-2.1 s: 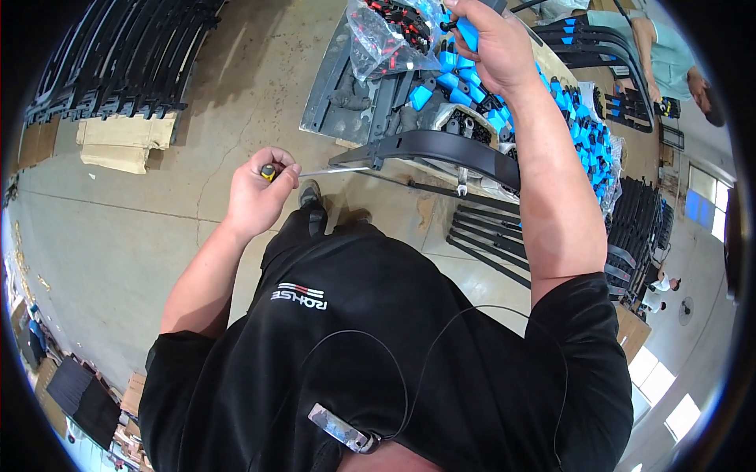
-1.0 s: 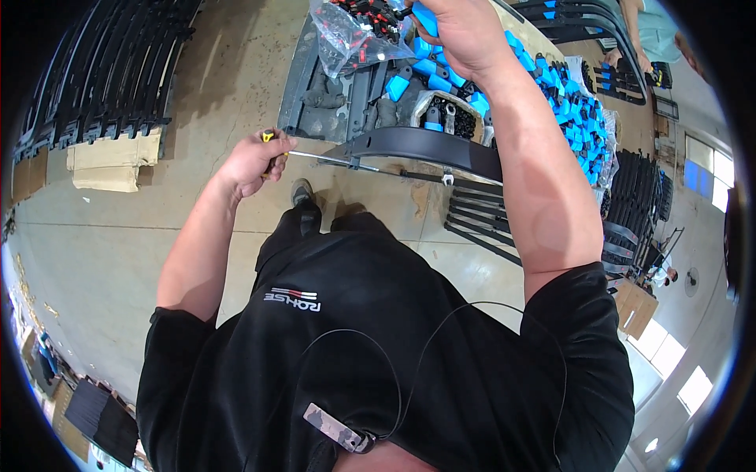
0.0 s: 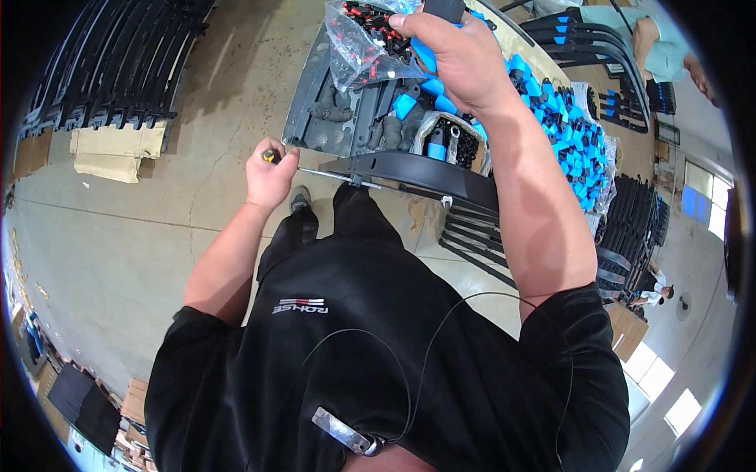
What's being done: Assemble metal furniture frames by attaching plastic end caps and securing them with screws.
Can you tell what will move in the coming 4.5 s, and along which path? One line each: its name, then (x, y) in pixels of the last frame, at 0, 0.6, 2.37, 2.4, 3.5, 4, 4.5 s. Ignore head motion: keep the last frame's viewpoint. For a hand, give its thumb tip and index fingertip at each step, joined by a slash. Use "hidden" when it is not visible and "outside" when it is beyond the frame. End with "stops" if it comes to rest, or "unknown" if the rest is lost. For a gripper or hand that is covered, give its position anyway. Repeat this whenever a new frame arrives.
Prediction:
yellow and black screwdriver: (307, 170) (304, 183) (322, 174) (322, 175) (322, 180) (321, 174) (326, 168)
blue and black plastic end cap: (432, 35) (432, 40) (425, 43) (426, 42) (437, 40) (412, 59) (422, 49)
black bolt: hidden (402, 56) (413, 58) (414, 59) (416, 58) (385, 86) (398, 69)
left hand: (294, 150)/(281, 159) (294, 164)/(280, 178) (315, 151)/(306, 166) (314, 153)/(306, 169) (314, 155)/(309, 175) (314, 151)/(305, 163) (319, 146)/(314, 154)
right hand: (404, 18)/(392, 16) (402, 30)/(411, 38) (415, 31)/(422, 45) (415, 30)/(422, 45) (420, 31)/(428, 43) (385, 66)/(399, 70) (397, 49)/(407, 54)

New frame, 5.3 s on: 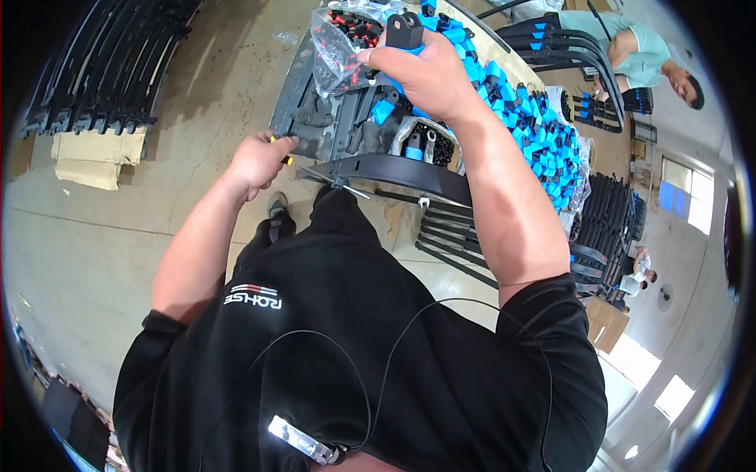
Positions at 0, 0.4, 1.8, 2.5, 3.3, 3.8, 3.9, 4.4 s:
yellow and black screwdriver: (305, 170) (196, 188) (437, 147) hidden hidden hidden hidden (479, 213)
blue and black plastic end cap: (399, 50) (411, 34) (404, 40) (379, 52) (377, 43) (383, 32) (382, 31) hidden
black bolt: hidden hidden (378, 64) (336, 81) (323, 177) stops
left hand: (293, 141)/(284, 156) (179, 177)/(178, 191) (421, 207)/(431, 183) (326, 95)/(325, 87) (313, 171)/(318, 175) (317, 180)/(317, 182) (317, 181)/(316, 180) (317, 178)/(319, 173)
right hand: (367, 60)/(370, 57) (377, 42)/(384, 37) (369, 47)/(370, 43) (349, 49)/(352, 62) (346, 55)/(353, 50) (348, 50)/(372, 34) (349, 47)/(374, 31) outside

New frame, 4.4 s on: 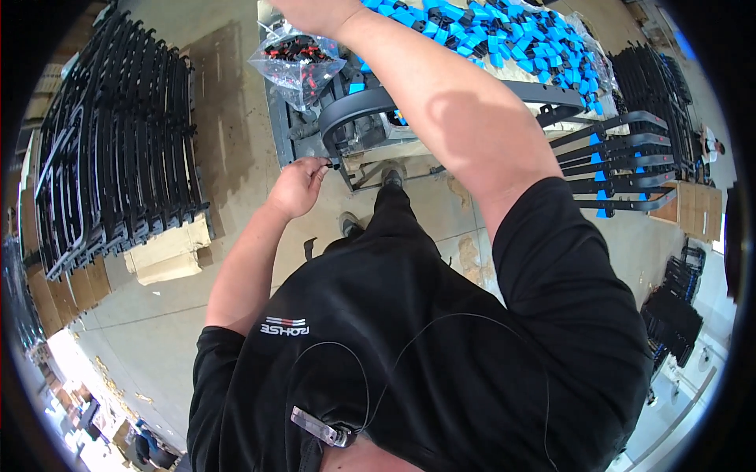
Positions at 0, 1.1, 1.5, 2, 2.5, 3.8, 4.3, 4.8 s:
left hand: (323, 170)/(325, 166) (310, 172)/(314, 174) (318, 167)/(323, 174) (323, 166)/(322, 176) (324, 167)/(325, 169) (326, 168)/(325, 167) (299, 159)/(290, 158) (348, 107)/(339, 107)
right hand: outside (334, 190)/(343, 174) (335, 190)/(341, 167) (333, 189)/(346, 170) (332, 188)/(347, 169) (335, 186)/(347, 167) stops

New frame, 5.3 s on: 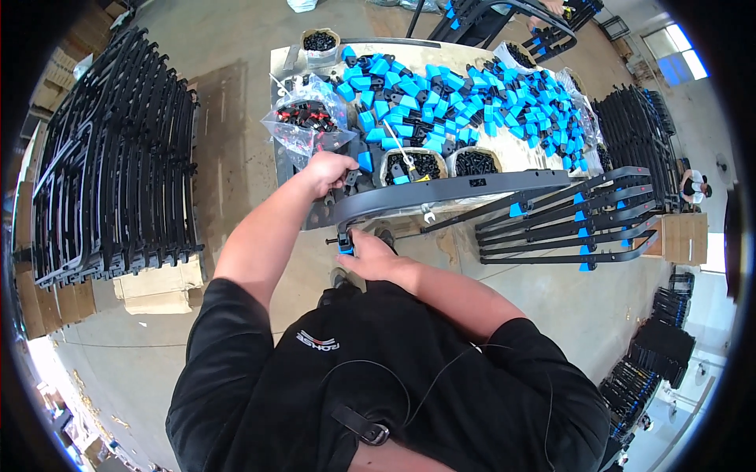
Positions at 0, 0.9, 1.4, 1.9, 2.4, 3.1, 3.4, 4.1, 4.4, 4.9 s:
flat dark metal bar: (351, 179) (298, 262) (316, 264) (308, 238) (318, 230) (295, 253) (321, 251) (333, 262) (288, 265) (293, 262)
left hand: (353, 170)/(348, 173) (317, 265)/(315, 264) (336, 269)/(334, 267) (319, 234)/(321, 239) (331, 232)/(332, 234) (314, 253)/(314, 255) (345, 260)/(348, 259) (340, 274)/(339, 271) (311, 265)/(313, 267) (310, 270)/(314, 272)

